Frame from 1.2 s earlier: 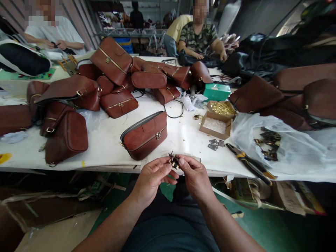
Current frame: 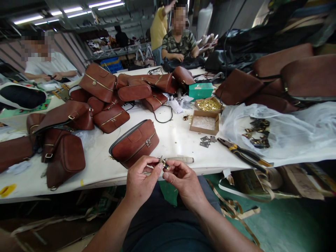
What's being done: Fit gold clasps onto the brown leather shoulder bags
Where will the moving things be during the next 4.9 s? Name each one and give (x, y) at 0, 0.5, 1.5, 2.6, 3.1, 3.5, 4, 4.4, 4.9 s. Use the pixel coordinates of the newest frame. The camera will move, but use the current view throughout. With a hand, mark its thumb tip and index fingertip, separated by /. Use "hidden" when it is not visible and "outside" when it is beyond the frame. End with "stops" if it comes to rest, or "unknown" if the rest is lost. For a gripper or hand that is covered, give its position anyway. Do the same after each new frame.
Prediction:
brown leather shoulder bag: (134, 143) (134, 143) (140, 143) (139, 147) (138, 145) (138, 145) (138, 148) (133, 159) (130, 178)
gold clasp: (164, 165) (161, 172) (139, 138) (139, 137) (142, 140) (142, 141) (136, 147) (133, 157) (129, 165)
tape-wrapped metal hand tool: (183, 160) (183, 160) (183, 160) (183, 160) (183, 160) (183, 160) (183, 160) (178, 162) (173, 164)
left hand: (162, 165)/(160, 162) (161, 163)/(160, 172) (129, 141)/(132, 136) (132, 143)/(136, 143) (133, 145)/(136, 147) (133, 145)/(138, 146) (135, 149)/(136, 147) (128, 156)/(133, 153) (125, 162)/(131, 159)
right hand: (165, 174)/(167, 164) (164, 173)/(163, 163) (139, 139)/(140, 140) (138, 141)/(140, 141) (141, 142)/(142, 141) (138, 143)/(140, 143) (139, 143)/(136, 133) (134, 152)/(130, 151) (129, 157)/(124, 157)

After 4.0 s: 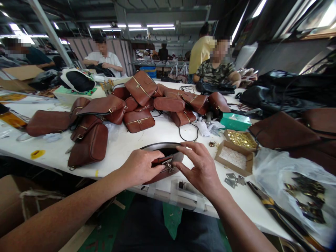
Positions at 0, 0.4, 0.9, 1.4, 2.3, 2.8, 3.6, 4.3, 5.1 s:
brown leather shoulder bag: (164, 164) (158, 176) (153, 202) (147, 184) (130, 230) (131, 227) (133, 230) (126, 232) (156, 206)
gold clasp: (170, 166) (166, 177) (165, 187) (152, 166) (140, 204) (143, 205) (141, 209) hidden hidden
tape-wrapped metal hand tool: (189, 187) (188, 190) (187, 192) (186, 195) (199, 188) stops
left hand: (164, 165)/(165, 163) (160, 173)/(164, 171) (161, 182)/(165, 180) (150, 165)/(152, 162) (131, 215)/(147, 201) (134, 214)/(148, 207) (135, 216)/(151, 205) (117, 235)/(127, 223) outside
right hand: (173, 163)/(173, 151) (167, 172)/(164, 169) (168, 180)/(162, 177) (188, 199)/(186, 189) (143, 207)/(146, 209) (142, 207)/(144, 216) (145, 208)/(146, 223) (130, 234)/(136, 222) (185, 240)/(180, 216)

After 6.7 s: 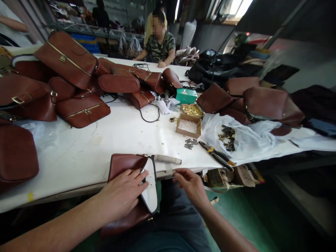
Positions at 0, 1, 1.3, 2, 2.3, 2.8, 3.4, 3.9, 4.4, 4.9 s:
small metal backing plate: hidden (187, 144) (170, 161) (146, 178) (146, 178) (146, 179) (147, 182) stops
tape-wrapped metal hand tool: (167, 160) (167, 160) (167, 160) (167, 160) (167, 160) (167, 160) (162, 153) (153, 165) (154, 172) (154, 179)
left hand: (139, 197)/(149, 184) (137, 195)/(143, 186) (137, 195)/(143, 188) (138, 196)/(142, 186) (138, 195)/(143, 184) stops
right hand: (175, 172)/(174, 170) (186, 147)/(188, 146) (169, 160)/(170, 155) (147, 179)/(148, 176) (146, 179)/(147, 176) (149, 178)/(146, 177) (158, 157)/(158, 150) (149, 150)/(149, 160) (146, 162)/(149, 167) (142, 170)/(147, 183)

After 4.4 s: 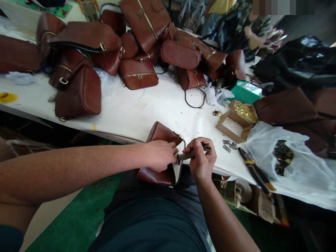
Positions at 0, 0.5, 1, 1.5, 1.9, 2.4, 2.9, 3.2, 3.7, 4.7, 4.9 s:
brown leather shoulder bag: (160, 155) (160, 156) (161, 164) (162, 175) (210, 198) (200, 186) (196, 173) (196, 172) (198, 173) (204, 178) (198, 179)
small metal backing plate: (177, 160) (178, 160) (179, 159) (181, 159) (190, 175) (182, 162) (177, 158) (178, 157) (177, 158) (177, 161) (178, 163)
tape-wrapped metal hand tool: (192, 154) (191, 158) (192, 169) (195, 169) (207, 168) (200, 150) (196, 153) (196, 153) (196, 152) (190, 155) (194, 141)
right hand: (196, 141)/(194, 146) (194, 145)/(190, 159) (184, 165)/(186, 172) (185, 170)/(184, 161) (208, 180)/(198, 177) (192, 140)/(189, 142) (207, 138)/(204, 140) (204, 138)/(202, 139) (206, 135)/(203, 137) (187, 144)/(183, 148) (199, 133)/(194, 133)

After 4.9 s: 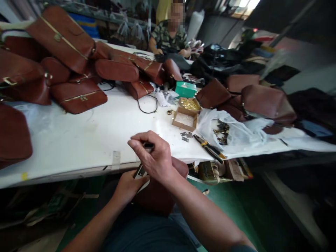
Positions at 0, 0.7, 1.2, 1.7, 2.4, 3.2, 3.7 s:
brown leather shoulder bag: (163, 178) (143, 192) (150, 182) (148, 180) (142, 184) (144, 185) (153, 189)
small metal backing plate: (143, 171) (143, 178) (151, 164) (151, 164) hidden hidden hidden
tape-wrapped metal hand tool: (146, 146) (161, 139) stops
white tape strip: hidden (196, 174) (199, 178) (191, 158) (190, 177) (194, 177) (207, 176)
right hand: (130, 142)/(131, 141) (202, 165)/(203, 164) (200, 164)/(197, 166) (188, 160)/(187, 162) (150, 167)/(152, 171) (155, 167)/(159, 171) (160, 180)/(161, 185)

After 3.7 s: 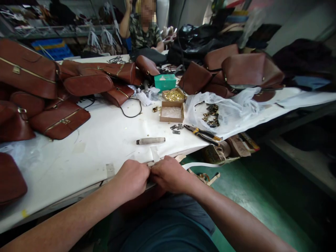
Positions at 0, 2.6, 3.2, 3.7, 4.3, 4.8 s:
brown leather shoulder bag: (147, 193) hidden hidden hidden (221, 39) (221, 39)
brown leather shoulder bag: (10, 178) (10, 178) (25, 173) (59, 162) (84, 155) (92, 145)
left hand: (146, 175)/(144, 175) (84, 160)/(81, 152) (34, 192)/(10, 180) (39, 200)/(11, 194) (121, 180)/(106, 155) (104, 167)/(100, 157)
right hand: (150, 183)/(153, 187) (77, 115)/(82, 112) (30, 153)/(53, 146) (82, 146)/(92, 135) (89, 153)/(92, 145) (117, 138)/(117, 129)

